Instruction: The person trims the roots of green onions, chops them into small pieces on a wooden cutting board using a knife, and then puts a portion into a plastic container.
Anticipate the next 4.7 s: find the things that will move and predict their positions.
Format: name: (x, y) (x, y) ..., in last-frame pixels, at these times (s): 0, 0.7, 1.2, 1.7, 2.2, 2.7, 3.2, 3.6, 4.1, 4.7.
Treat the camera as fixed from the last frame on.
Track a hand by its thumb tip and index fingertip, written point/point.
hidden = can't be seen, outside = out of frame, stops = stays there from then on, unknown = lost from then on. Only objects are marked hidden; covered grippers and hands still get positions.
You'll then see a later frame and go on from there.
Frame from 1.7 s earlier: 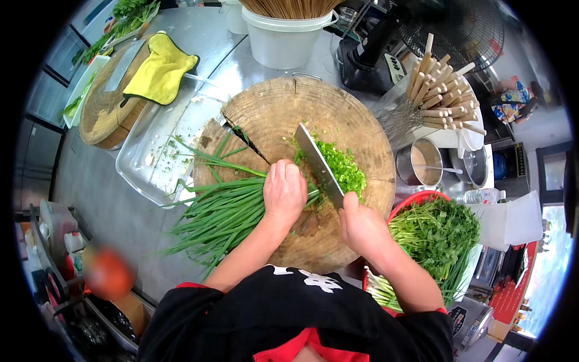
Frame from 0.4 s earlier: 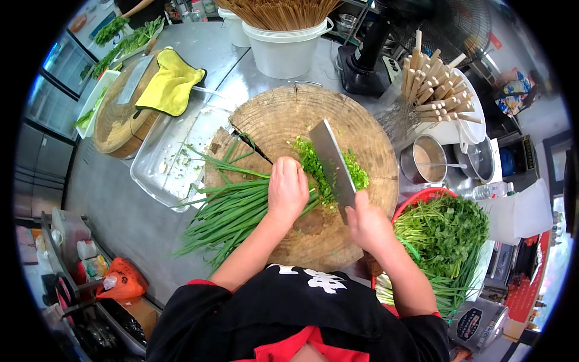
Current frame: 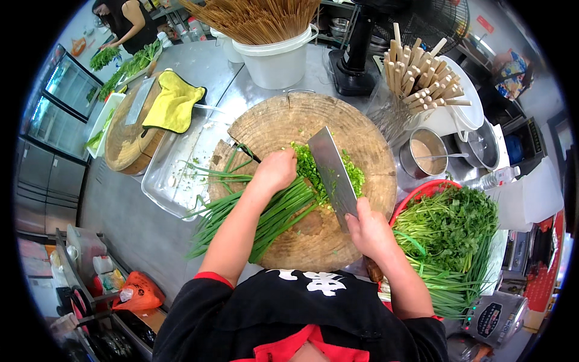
steel cleaver: (333, 176) (361, 209) (349, 216) (340, 213) (330, 235) (345, 201) (336, 194) (329, 189) (334, 185) (323, 194)
bunch of green onions: (261, 211) (263, 210) (250, 210) (247, 211) (244, 206) (247, 213) (258, 215) (257, 216) (256, 220) (257, 224)
left hand: (294, 163)/(291, 160) (291, 179)/(282, 164) (301, 219)/(283, 163) (288, 211)/(278, 168) (278, 197)/(266, 166) (291, 212)/(279, 174) (309, 215)/(301, 178) (308, 212)/(298, 180) (307, 210)/(293, 190) (310, 202)/(300, 185)
right hand: (348, 218)/(360, 210) (380, 251)/(388, 246) (377, 260)/(381, 254) (374, 254)/(376, 246) (369, 262)/(376, 254) (373, 233)/(382, 227) (370, 231)/(373, 223) (362, 234)/(364, 229) (367, 236)/(369, 230) (362, 239)/(363, 233)

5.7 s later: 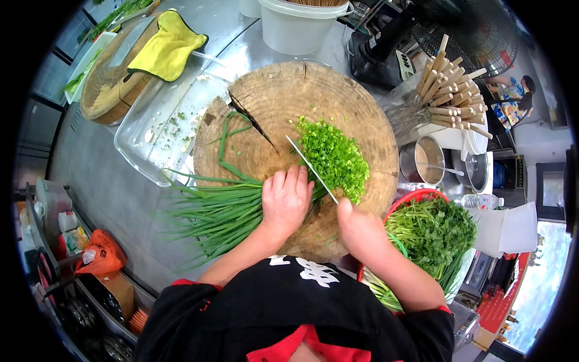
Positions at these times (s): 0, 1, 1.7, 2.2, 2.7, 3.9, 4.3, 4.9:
steel cleaver: (311, 169) (316, 158) (326, 184) (327, 168) (312, 165) (296, 158) (315, 170) (327, 179)
left hand: (307, 185)/(303, 168) (313, 201)/(303, 166) (305, 199)/(296, 165) (304, 198)/(296, 164) (306, 198)/(296, 165) (308, 203)/(293, 166) (305, 196)/(293, 164) (304, 192)/(294, 160)
right hand: (346, 221)/(350, 216) (344, 202)/(351, 196) (356, 234)/(363, 230) (357, 220)/(362, 214) (337, 209)/(346, 205) (332, 205)/(335, 200) (341, 211)/(350, 205) (353, 225)/(365, 222)

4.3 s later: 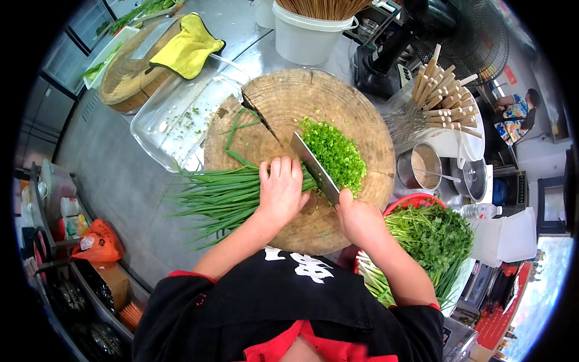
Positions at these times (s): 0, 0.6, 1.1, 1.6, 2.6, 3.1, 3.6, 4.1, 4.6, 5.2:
steel cleaver: (316, 167) (326, 175) (322, 164) (320, 181) (309, 165) (329, 165) (329, 172) (320, 162) (318, 170) (321, 178)
right hand: (338, 207)/(347, 202) (349, 220)/(361, 217) (346, 211)/(353, 207) (348, 230)/(352, 224) (337, 210)/(339, 205) (348, 206)/(358, 203) (348, 217)/(359, 215) (341, 204)/(350, 202) (341, 214)/(346, 210) (343, 221)/(351, 217)

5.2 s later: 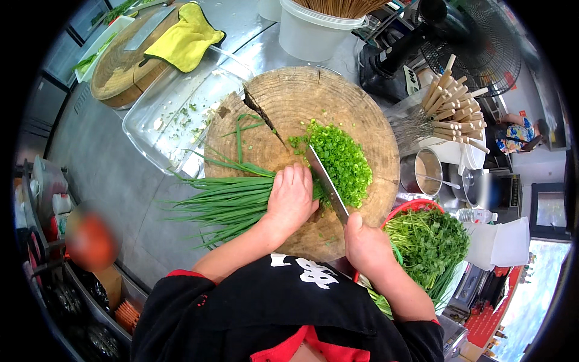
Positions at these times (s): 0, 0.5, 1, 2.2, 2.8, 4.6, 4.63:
steel cleaver: (327, 183) (324, 166) (320, 153) (339, 169) (338, 169) (348, 168) (347, 171)
pile of chopped green onions: (341, 161) (341, 161) (347, 152) (353, 155) stops
left hand: (313, 201)/(305, 168) (311, 205)/(304, 177) (305, 212)/(301, 182) (318, 203)/(312, 167) (270, 133)/(262, 129) (309, 196)/(304, 165) (309, 196)/(305, 165)
right hand: (348, 228)/(356, 224) (341, 210)/(352, 207) (339, 196)/(351, 193) (353, 210)/(365, 209) (353, 209)/(364, 207) (365, 221)/(376, 220) (366, 223)/(377, 223)

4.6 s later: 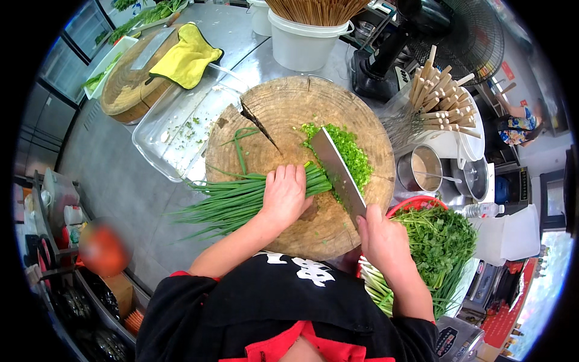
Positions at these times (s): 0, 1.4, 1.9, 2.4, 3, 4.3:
steel cleaver: (338, 170) (330, 181) (323, 170) (323, 182) (324, 186) (320, 172)
left hand: (307, 198)/(300, 168) (309, 186)/(306, 173) (308, 188)/(307, 175) (307, 188)/(305, 176) (305, 187)/(302, 178) (306, 184)/(302, 181)
right hand: (360, 220)/(371, 219) (352, 226)/(363, 224) (343, 210)/(354, 208) (345, 226)/(350, 224) (351, 232)/(356, 229) (349, 216)/(357, 215)

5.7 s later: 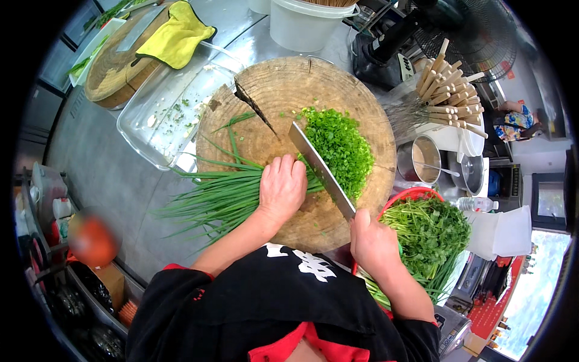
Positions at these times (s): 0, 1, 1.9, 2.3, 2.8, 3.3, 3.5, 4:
steel cleaver: (322, 169) (306, 167) (326, 183) (329, 181) (328, 163) (311, 143) (329, 149) (335, 150)
bunch of green onions: (240, 190) (238, 192) (237, 190) (238, 189) (238, 189) (242, 194) (244, 191) (250, 175)
pile of chopped green onions: (340, 150) (340, 150) (340, 150) (340, 150) (345, 146) (345, 144) (351, 146) (354, 147)
left hand: (299, 174)/(298, 171) (299, 177)/(296, 174) (298, 174)/(295, 173) (310, 182)/(297, 157) (295, 200)/(284, 160) (288, 207)/(290, 173) (290, 198)/(293, 170) (299, 177)/(297, 149)
right hand: (357, 226)/(362, 224) (343, 223)/(346, 220) (356, 228)/(366, 227) (357, 227)/(368, 225) (349, 209)/(360, 207) (332, 185)/(340, 183) (345, 193)/(354, 192) (354, 200)/(364, 200)

